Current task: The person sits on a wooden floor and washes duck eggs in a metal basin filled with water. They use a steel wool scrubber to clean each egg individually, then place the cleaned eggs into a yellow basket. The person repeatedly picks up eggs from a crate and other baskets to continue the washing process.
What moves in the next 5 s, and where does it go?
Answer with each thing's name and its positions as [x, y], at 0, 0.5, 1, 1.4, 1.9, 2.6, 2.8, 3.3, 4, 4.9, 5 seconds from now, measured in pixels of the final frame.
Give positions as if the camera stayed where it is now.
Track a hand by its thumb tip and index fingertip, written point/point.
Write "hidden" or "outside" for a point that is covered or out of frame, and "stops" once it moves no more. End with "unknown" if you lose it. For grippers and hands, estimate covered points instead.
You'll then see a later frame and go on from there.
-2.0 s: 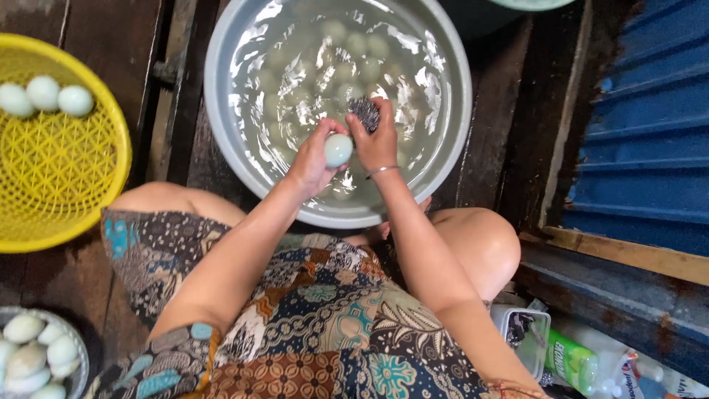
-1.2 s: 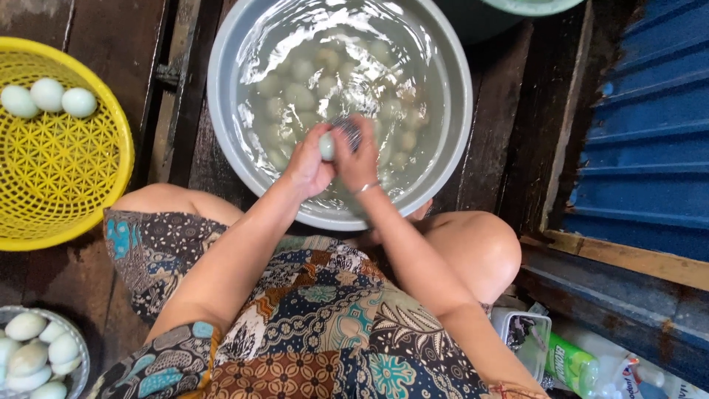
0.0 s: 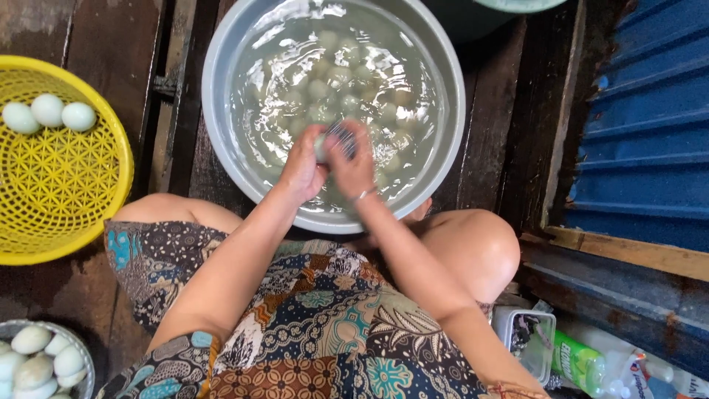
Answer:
steel wool scrubber: [341, 140] [353, 126] [332, 143] [353, 128] [349, 131] [334, 139] [354, 129] [359, 122] [331, 141] [330, 139] [342, 135]
pale blue duck egg: [322, 147] [330, 152] [330, 151] [330, 151] [333, 159] [327, 151] [325, 149] [332, 150] hidden hidden [325, 153]
left hand: [317, 124]/[327, 126] [325, 128]/[336, 138] [315, 125]/[333, 131] [325, 126]/[342, 141] [332, 132]/[344, 139] [315, 131]/[333, 143] [319, 128]/[332, 139] [330, 130]/[337, 138] [310, 125]/[322, 126] [307, 121]/[325, 124] [319, 120]/[332, 119]
right hand: [328, 137]/[345, 122] [336, 123]/[352, 110] [312, 147]/[334, 123] [340, 123]/[356, 115] [335, 131]/[356, 115] [315, 142]/[337, 122] [339, 126]/[365, 115] [344, 122]/[365, 113] [312, 147]/[333, 125] [311, 145]/[332, 127] [325, 131]/[343, 119]

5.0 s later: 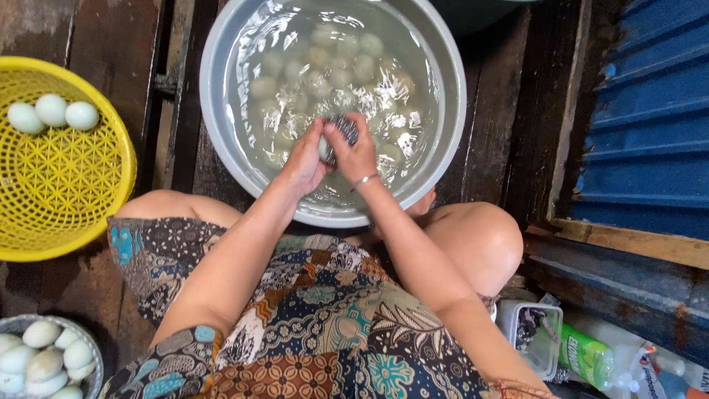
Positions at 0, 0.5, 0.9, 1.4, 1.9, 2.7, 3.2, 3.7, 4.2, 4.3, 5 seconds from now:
steel wool scrubber: [342, 130] [330, 133] [364, 124] [369, 127] [360, 129] [364, 132] [376, 124] [371, 124] [380, 122] [377, 122] [361, 132]
pale blue duck egg: [326, 149] [318, 152] [311, 126] [210, 70] hidden hidden hidden hidden hidden hidden hidden
pale blue duck egg: [52, 110] [52, 110] [52, 110] [52, 110] [52, 110] [50, 131] outside outside outside hidden hidden
pale blue duck egg: [82, 115] [82, 115] [82, 115] [82, 115] [82, 115] [78, 132] outside outside outside outside outside
left hand: [319, 115]/[332, 114] [313, 118]/[326, 122] [332, 127]/[313, 122] [238, 62]/[225, 51] [90, 132]/[63, 97] [99, 136]/[70, 126] outside outside outside outside outside
right hand: [325, 126]/[343, 114] [324, 134]/[342, 116] [341, 124]/[369, 114] [350, 126]/[372, 119] [341, 131]/[364, 122] [346, 132]/[371, 122] [356, 125]/[380, 114] [355, 128]/[377, 116] [363, 127]/[387, 115] [359, 126]/[384, 114] [345, 137]/[364, 122]

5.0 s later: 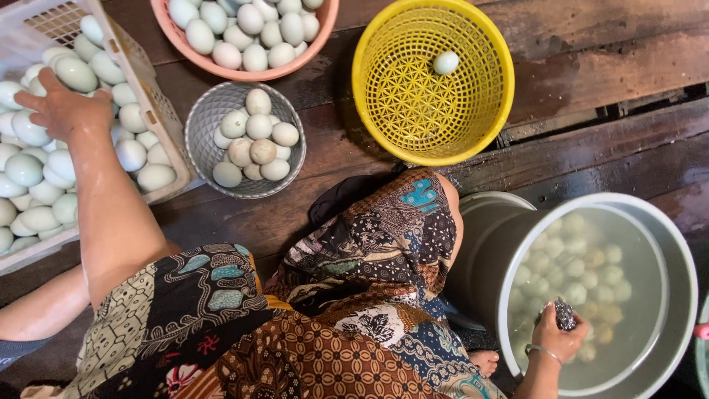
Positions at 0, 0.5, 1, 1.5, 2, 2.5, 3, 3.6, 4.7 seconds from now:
steel wool scrubber: [563, 316] [555, 311] [548, 312] [546, 312] [552, 310] [550, 310] [548, 311] [545, 309] [546, 305]
yellow plastic basket: [433, 81] [433, 81] [506, 65] [577, 50] [566, 73] stops
pink basket of eggs: [244, 20] [244, 20] [244, 20] [244, 20] [244, 20] [238, 5] [273, 11] [407, 72] [409, 79]
left hand: [102, 96]/[50, 75] [370, 116]/[341, 102] [447, 111]/[427, 82] [517, 95]/[517, 67] [314, 91]/[324, 74] [325, 63]/[317, 41] [357, 52]/[354, 46] [462, 143]/[459, 131] [549, 134]/[544, 119]
right hand: [550, 304]/[570, 314] [543, 299]/[567, 309] [532, 300]/[556, 310] [534, 302]/[552, 310] [539, 300]/[558, 307] [538, 302]/[557, 311] [536, 302]/[555, 309] [532, 298]/[555, 308] [535, 295]/[552, 301]

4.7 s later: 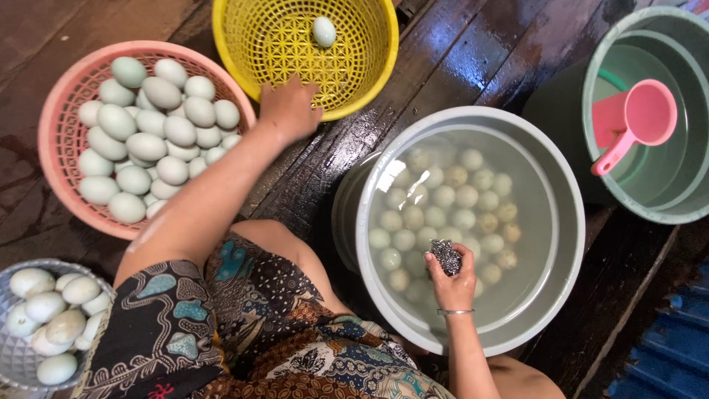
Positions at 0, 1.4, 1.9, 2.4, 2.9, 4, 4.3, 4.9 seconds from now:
steel wool scrubber: [445, 257] [445, 259] [444, 256] [436, 254] [447, 253] [476, 243] [494, 245] [507, 248]
grey-green duck egg: [162, 92] [162, 92] [155, 120] [150, 120] outside outside outside outside
left hand: [326, 108]/[317, 93] [201, 123]/[177, 110] [181, 142]/[171, 132] [199, 137]/[171, 137] outside outside outside outside
right hand: [429, 256]/[451, 249] [429, 259]/[453, 250] [425, 254]/[453, 244] [417, 254]/[444, 242] [429, 253]/[454, 245] [459, 242]/[479, 240] [477, 239]/[498, 239] [489, 235]/[505, 234]

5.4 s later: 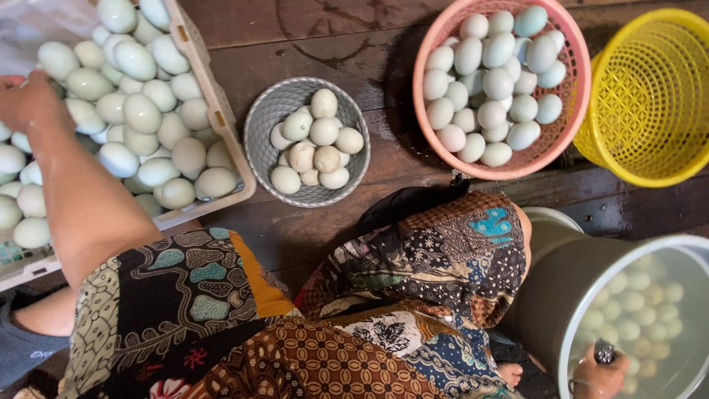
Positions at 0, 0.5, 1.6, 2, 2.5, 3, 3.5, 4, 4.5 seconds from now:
steel wool scrubber: [604, 352] [600, 348] [588, 331] [586, 333] [576, 329] [565, 322] [562, 321] [566, 324] [582, 325]
stained beige duck egg: [327, 158] [327, 158] [327, 158] [324, 158] [341, 146] [679, 128] [621, 141] [697, 142] [697, 142]
off-white duck egg: hidden hidden hidden hidden [319, 174] [630, 106] [598, 106] [600, 112] [602, 119]
cream duck egg: hidden hidden hidden hidden hidden [599, 125] [600, 135] [600, 146] [600, 146]
left hand: [37, 68]/[22, 79] [79, 52]/[54, 41] [304, 162]/[307, 147] [328, 165]/[306, 140] [326, 148]/[314, 125] [642, 136]/[646, 101] [578, 149]/[588, 123] [605, 166]/[629, 161] [320, 140]/[303, 114]
right hand: [590, 343]/[609, 353] [585, 337]/[605, 348] [574, 321]/[598, 330] [572, 321]/[596, 330] [565, 318]/[587, 326] [555, 312]/[574, 319] [551, 312]/[571, 318] [551, 315]/[571, 320] [567, 313]/[594, 322]

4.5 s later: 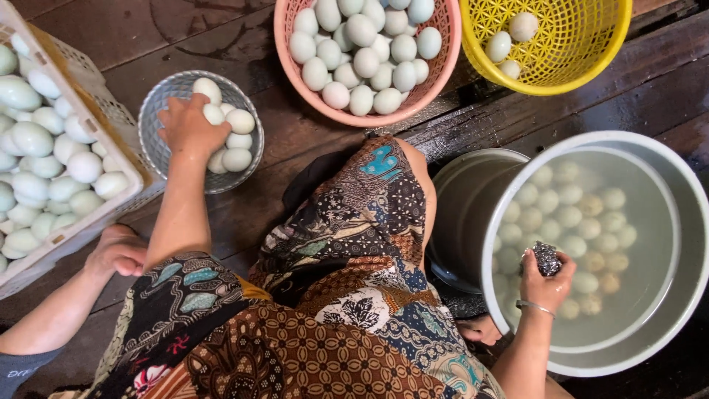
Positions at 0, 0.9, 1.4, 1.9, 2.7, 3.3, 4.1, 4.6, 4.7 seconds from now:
steel wool scrubber: [545, 259] [547, 258] [543, 259] [535, 261] [526, 258] [526, 251] [539, 248] [553, 248] [553, 248]
speckled pale green duck egg: hidden [196, 113] [210, 86] [291, 28] [544, 14] [536, 15] [522, 16] stops
light blue duck egg: hidden hidden hidden [272, 76] [494, 9] stops
left hand: [228, 126]/[208, 106] [207, 129]/[189, 104] [227, 89]/[195, 87] [286, 41]/[271, 18] [518, 27]/[499, 6] [422, 9]/outside [201, 130]/[184, 113] [219, 88]/[205, 105] [237, 123]/[221, 116]
right hand: [528, 250]/[557, 253] [529, 249]/[557, 252] [527, 250]/[555, 253] [519, 254]/[544, 258] [512, 251]/[533, 254] [510, 244]/[532, 244] [525, 241]/[551, 242] [539, 243]/[564, 243] [539, 244]/[563, 244]

